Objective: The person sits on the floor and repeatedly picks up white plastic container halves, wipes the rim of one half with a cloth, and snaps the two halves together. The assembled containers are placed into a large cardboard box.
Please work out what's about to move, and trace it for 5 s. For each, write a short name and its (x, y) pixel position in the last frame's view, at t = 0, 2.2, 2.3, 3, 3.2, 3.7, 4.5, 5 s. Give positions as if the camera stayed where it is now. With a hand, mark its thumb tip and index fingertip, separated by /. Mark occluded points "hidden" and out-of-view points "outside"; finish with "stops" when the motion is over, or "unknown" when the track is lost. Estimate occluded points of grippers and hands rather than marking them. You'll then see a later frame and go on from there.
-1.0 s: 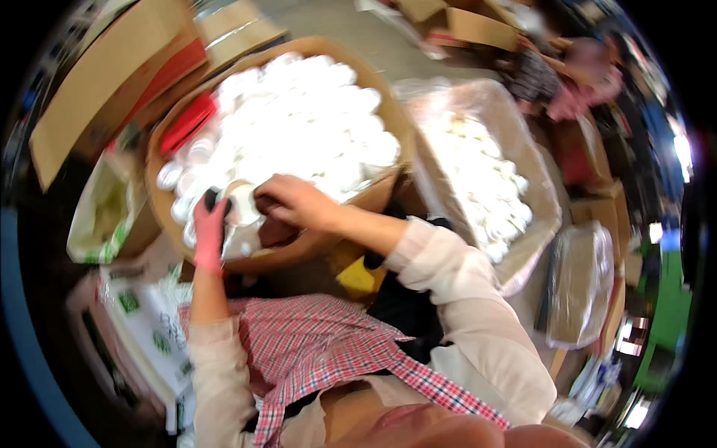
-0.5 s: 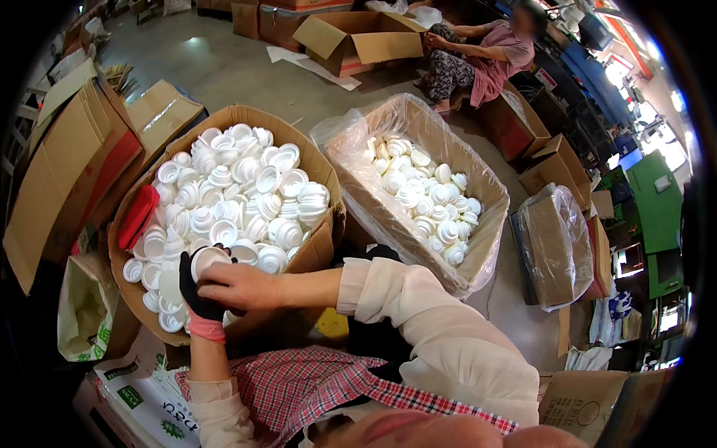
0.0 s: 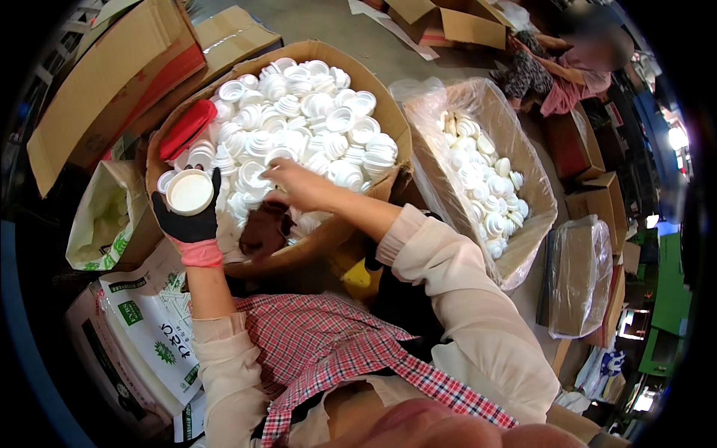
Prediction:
cream bowl-shaped container half: (189, 192) (265, 163) (255, 162) (243, 165) (259, 166) (264, 168) (255, 168) hidden
white ridged swirl lid: hidden (294, 214) (290, 215) (319, 130) (302, 153) (282, 167) (278, 168) (506, 190)
left hand: (161, 190)/(180, 170) (244, 156)/(266, 135) (238, 156)/(259, 131) (240, 160)/(258, 129) (267, 169)/(263, 136) (291, 181)/(269, 139) (277, 189)/(266, 154) (285, 164)/(294, 153)
right hand: (273, 189)/(265, 173) (314, 228)/(274, 202) (315, 227)/(274, 200) (323, 158)/(326, 99) (302, 186)/(306, 123) (293, 194)/(283, 147) (294, 205)/(293, 144) (525, 203)/(531, 205)

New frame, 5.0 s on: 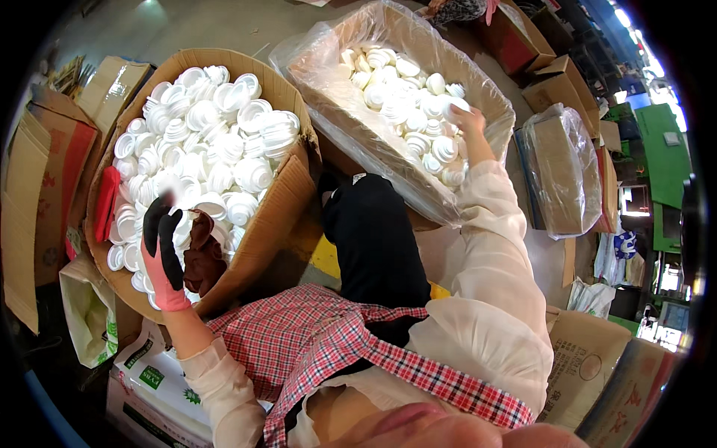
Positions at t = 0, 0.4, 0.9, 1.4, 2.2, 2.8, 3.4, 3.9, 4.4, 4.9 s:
white ridged swirl lid: (454, 110) (460, 123) hidden hidden hidden hidden hidden hidden hidden hidden
brown cloth: (203, 253) (203, 253) (203, 253) (202, 266) (193, 214) (187, 257) (209, 260) stops
cream bowl-shaped container half: hidden hidden hidden hidden hidden (163, 228) (131, 241) (125, 262) (143, 246) (148, 242)
white ridged swirl lid: hidden hidden (202, 222) (202, 222) (202, 222) (202, 222) (202, 222) (202, 222) (167, 204) (179, 197)
left hand: (179, 207)/(185, 188) (153, 226)/(156, 209) (163, 249)/(136, 241) (166, 243)/(151, 233) (158, 241)/(151, 225) (145, 232)/(170, 204) (104, 258)/(123, 216) (109, 276)/(114, 229) (110, 254)/(127, 210) (132, 249)/(140, 210)
right hand: (479, 118)/(487, 118) (458, 126)/(466, 133) (290, 117)/(286, 104) (216, 255)/(198, 237) (188, 189)/(181, 179) (191, 259)/(168, 246) (577, 8)/(576, 3) (226, 194)/(230, 181) (191, 185)/(182, 168) (200, 204)/(177, 169)

